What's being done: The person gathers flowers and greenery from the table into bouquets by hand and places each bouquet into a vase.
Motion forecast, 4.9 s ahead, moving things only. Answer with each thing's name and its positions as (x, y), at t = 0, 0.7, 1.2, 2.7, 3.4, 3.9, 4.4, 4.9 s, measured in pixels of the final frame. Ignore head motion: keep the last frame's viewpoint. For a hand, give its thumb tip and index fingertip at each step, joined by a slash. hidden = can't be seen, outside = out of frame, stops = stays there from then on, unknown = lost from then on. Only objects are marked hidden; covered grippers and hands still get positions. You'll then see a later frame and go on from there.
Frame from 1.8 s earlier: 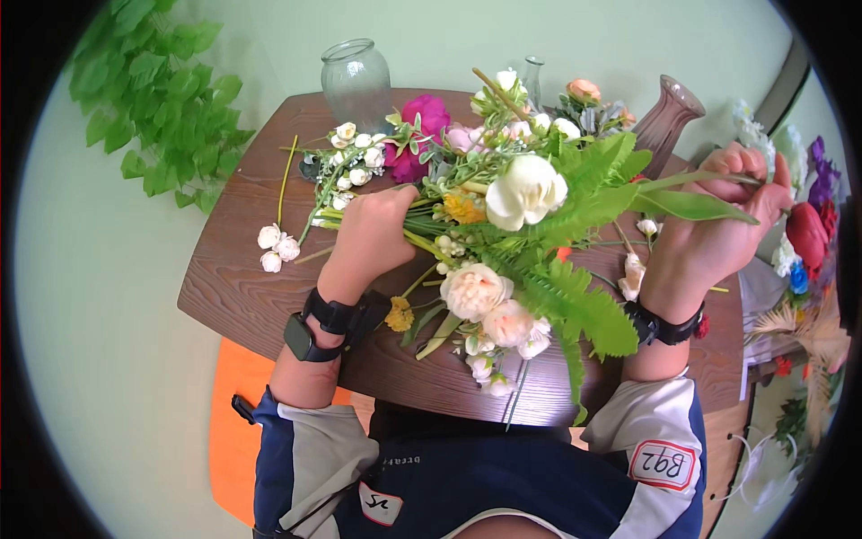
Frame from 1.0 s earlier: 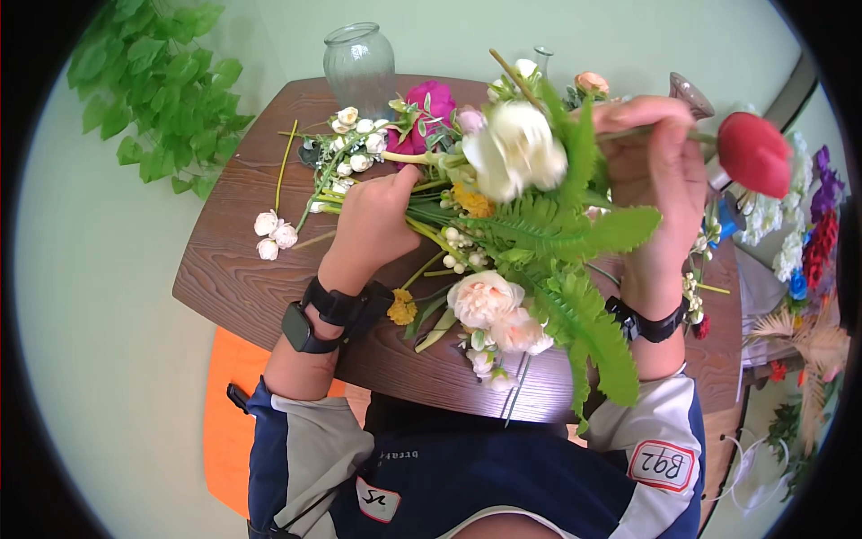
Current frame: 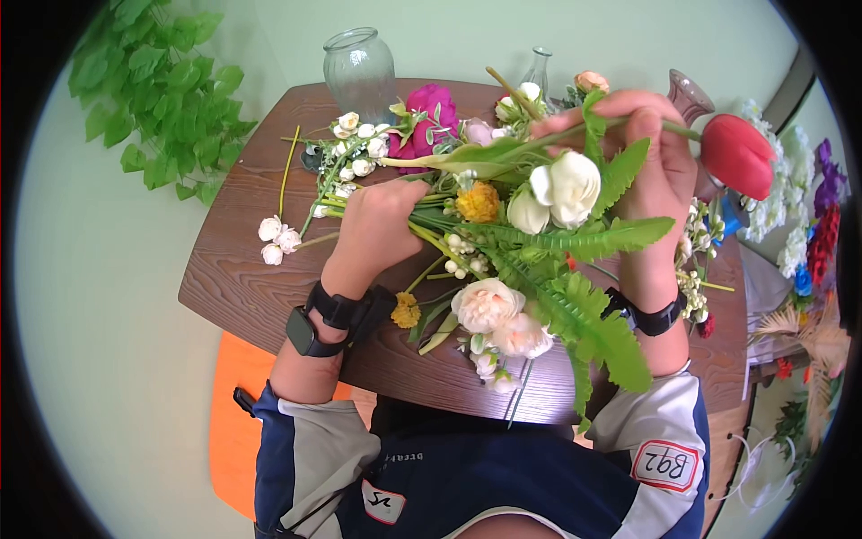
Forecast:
mixed bouquet with fern leaves: (519, 236) (507, 249) (478, 231) hidden hidden hidden hidden hidden
red tulip: (687, 136) (692, 149) (690, 152) (683, 184) (645, 164) (616, 190) (639, 120) (635, 136)
left hand: (419, 220)/(423, 198) (442, 209)/(405, 153) (436, 216)/(421, 159) unknown
right hand: (660, 109)/(607, 101) (639, 123)/(587, 112) (622, 140)/(591, 121) (568, 206)/(579, 180) (539, 197)/(551, 181) (500, 227)/(526, 200) (685, 142)/(679, 29) (647, 152)/(636, 102)

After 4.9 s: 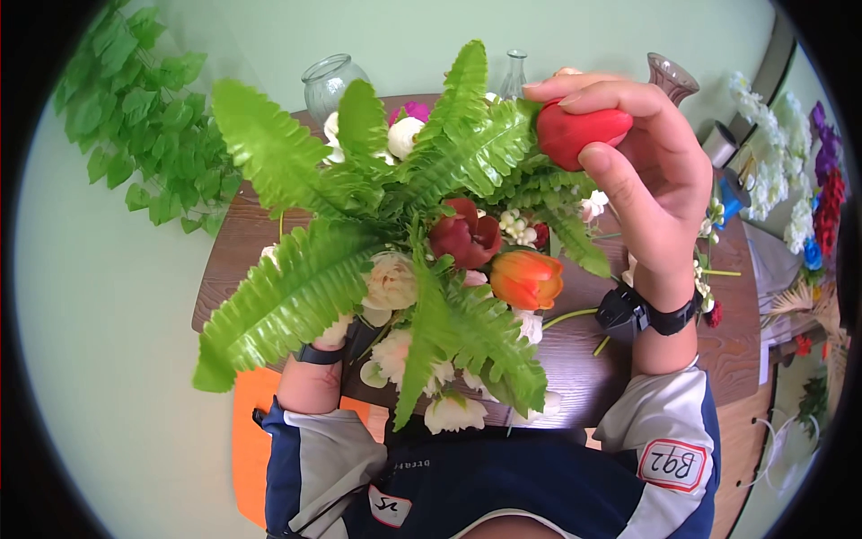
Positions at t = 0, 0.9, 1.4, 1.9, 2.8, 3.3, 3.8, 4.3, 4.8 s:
mixed bouquet with fern leaves: hidden hidden hidden hidden (248, 173) (291, 214) (291, 205) (290, 188) (291, 185)
red tulip: (576, 135) (554, 167) (540, 154) hidden hidden hidden hidden hidden hidden
right hand: (591, 150)/(574, 98) (551, 210)/(548, 147) (577, 249)/(571, 174) (592, 143)/(597, 88) (431, 259)/(419, 215) (403, 293)/(392, 247) (421, 285)/(407, 262) (422, 295)/(413, 290) (421, 296)/(417, 293)

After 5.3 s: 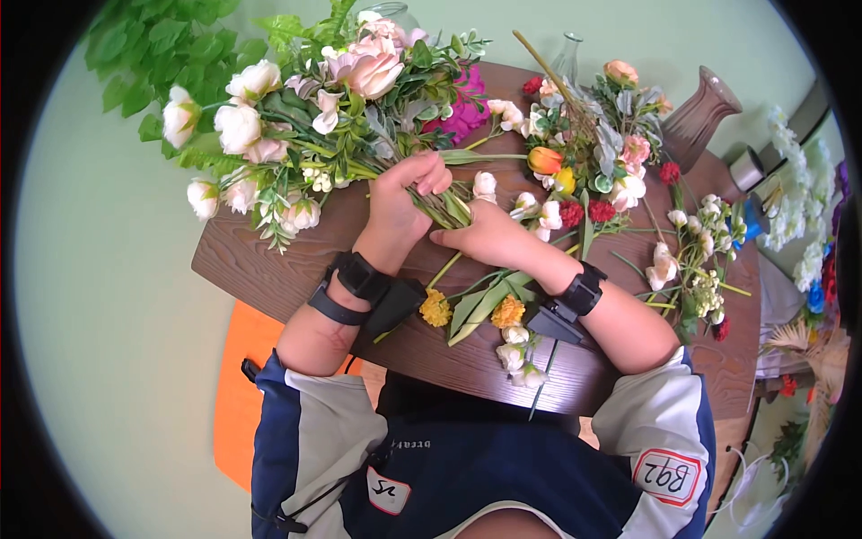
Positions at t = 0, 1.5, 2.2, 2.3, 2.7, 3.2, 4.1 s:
mixed bouquet with fern leaves: (323, 121) (324, 152) (337, 142) (341, 158) (348, 168) (345, 166) outside
red tulip: hidden (229, 132) (229, 133) (221, 150) hidden hidden hidden
left hand: (431, 155)/(424, 159) (469, 196)/(458, 194) (474, 192)/(454, 186) (472, 195)/(453, 190) (455, 211)/(438, 208) (446, 211)/(429, 210) outside
right hand: (434, 238)/(450, 236) (466, 217)/(460, 199) (458, 225)/(469, 203) (463, 223)/(475, 203) (470, 217)/(465, 198) (468, 222)/(459, 202) (473, 211)/(479, 215)

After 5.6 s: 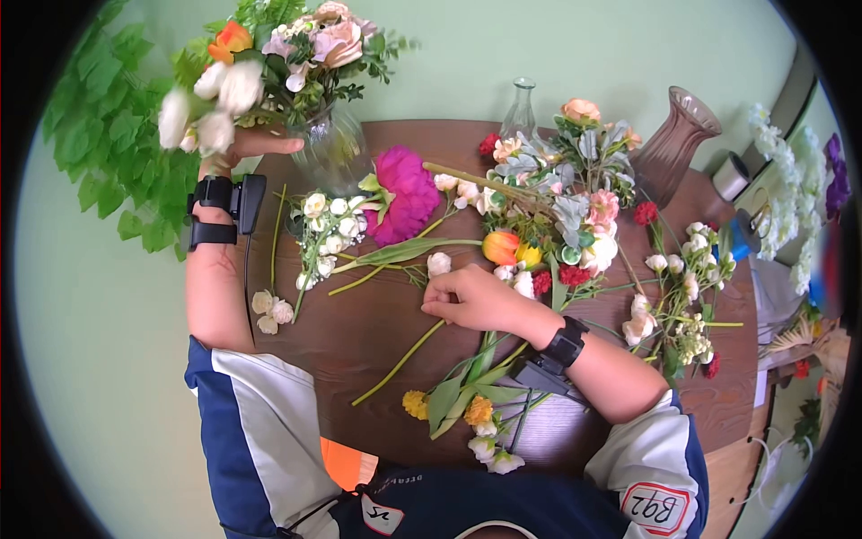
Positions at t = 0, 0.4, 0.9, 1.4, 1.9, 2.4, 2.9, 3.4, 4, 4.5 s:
large magenta peony: (400, 195) (400, 195) (400, 195) (400, 195) (400, 195) (400, 195) (400, 195) (401, 194) (440, 163) (492, 203)
pink rose bunch with silvery leaves: (568, 218) (568, 218) (568, 218) (568, 218) (589, 216) (560, 158) (637, 193) (673, 194) (632, 243) (646, 232)
left hand: (300, 141)/(293, 107) (339, 140)/(306, 114) (324, 132)/(303, 118) (370, 337)/(360, 307) (445, 315)/(437, 315) (353, 236)/(386, 257) (352, 238)/(336, 226) (327, 232)/(321, 227) (395, 253)/(398, 253) (424, 276)/(426, 287)
right hand: (430, 310)/(435, 307) (429, 311)/(434, 308) (430, 311)/(434, 308) (471, 326)/(473, 305) (512, 234)/(506, 216) (548, 279)/(503, 279) (688, 235)/(652, 208) (668, 328)/(648, 288) (589, 348)/(589, 343) (622, 332)/(609, 323)

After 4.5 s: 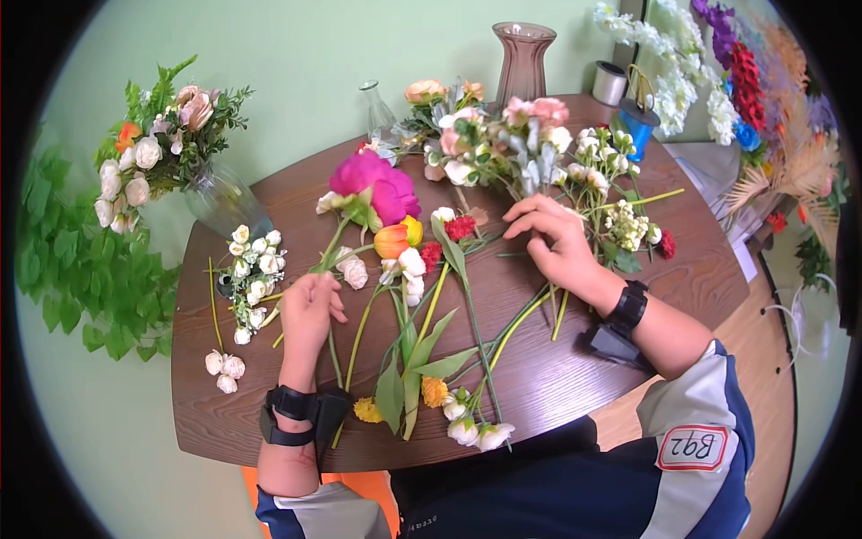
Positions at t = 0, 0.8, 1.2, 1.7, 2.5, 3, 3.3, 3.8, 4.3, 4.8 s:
large magenta peony: (369, 193) (201, 217) (358, 213) (192, 302) (198, 334) (165, 321) (194, 286) (102, 405) (124, 302) (185, 227)
pink rose bunch with silvery leaves: (515, 148) (263, 213) (285, 209) (191, 238) (199, 249) (221, 215) (231, 196) (302, 213) stops
peach rose bunch with gray-green leaves: (431, 115) (431, 115) (431, 115) (431, 115) (431, 115) (431, 115) (431, 115) (431, 115) (411, 102) (332, 102)
yellow pompom flower: (368, 410) (368, 410) (368, 410) (368, 410) (350, 350) (351, 336) (328, 307) (319, 380) stops
left hand: (331, 277)/(338, 289) (309, 290)/(322, 265) (319, 298)/(338, 272) (227, 322)/(285, 315) (250, 305)/(293, 293) (269, 286)/(289, 276) (238, 287)/(252, 278) (203, 307)/(207, 293) (221, 288)/(226, 282) (272, 279)/(286, 280)
right hand: (536, 245)/(515, 242) (350, 342)/(287, 320) (352, 354)/(295, 341) (339, 361)/(303, 316) (347, 353)/(334, 351) (349, 341)/(334, 341) (352, 301)/(333, 296) (397, 211)/(403, 201) (445, 150)/(444, 160) (393, 184)/(366, 193)

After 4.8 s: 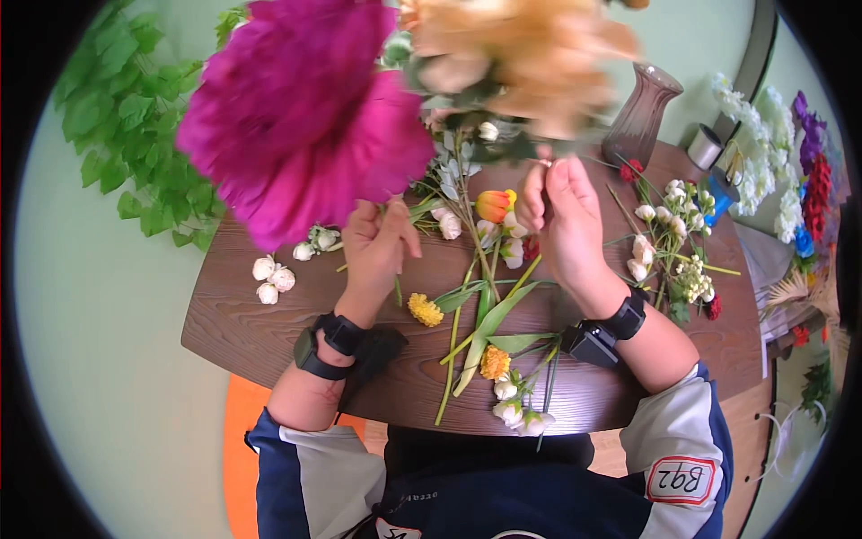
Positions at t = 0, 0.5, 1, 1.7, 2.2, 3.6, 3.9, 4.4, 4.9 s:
large magenta peony: (307, 119) (237, 140) (310, 82) (217, 234) (281, 214) (287, 146) (268, 161) (250, 173) (275, 167)
peach rose bunch with gray-green leaves: (519, 67) (387, 179) (388, 111) (391, 153) (383, 131) (283, 270) (260, 285) (251, 289) (259, 280)
yellow pompom flower: (426, 310) (426, 310) (426, 310) (426, 310) (426, 310) (426, 310) (445, 286) (533, 176) (657, 101)
left hand: (392, 200)/(403, 208) (401, 234)/(407, 223) (453, 236)/(429, 181) (411, 234)/(427, 198) (390, 195)/(399, 197) (379, 221)/(380, 236) (345, 183)/(345, 229) (330, 180)/(330, 224) (351, 184)/(352, 230)
right hand: (558, 160)/(527, 158) (457, 243)/(434, 233) (437, 265)/(421, 242) (450, 270)/(438, 295) (444, 263)/(439, 274) (452, 267)/(455, 279) (446, 286)/(446, 265) (541, 185)/(529, 163) (654, 117)/(650, 102)

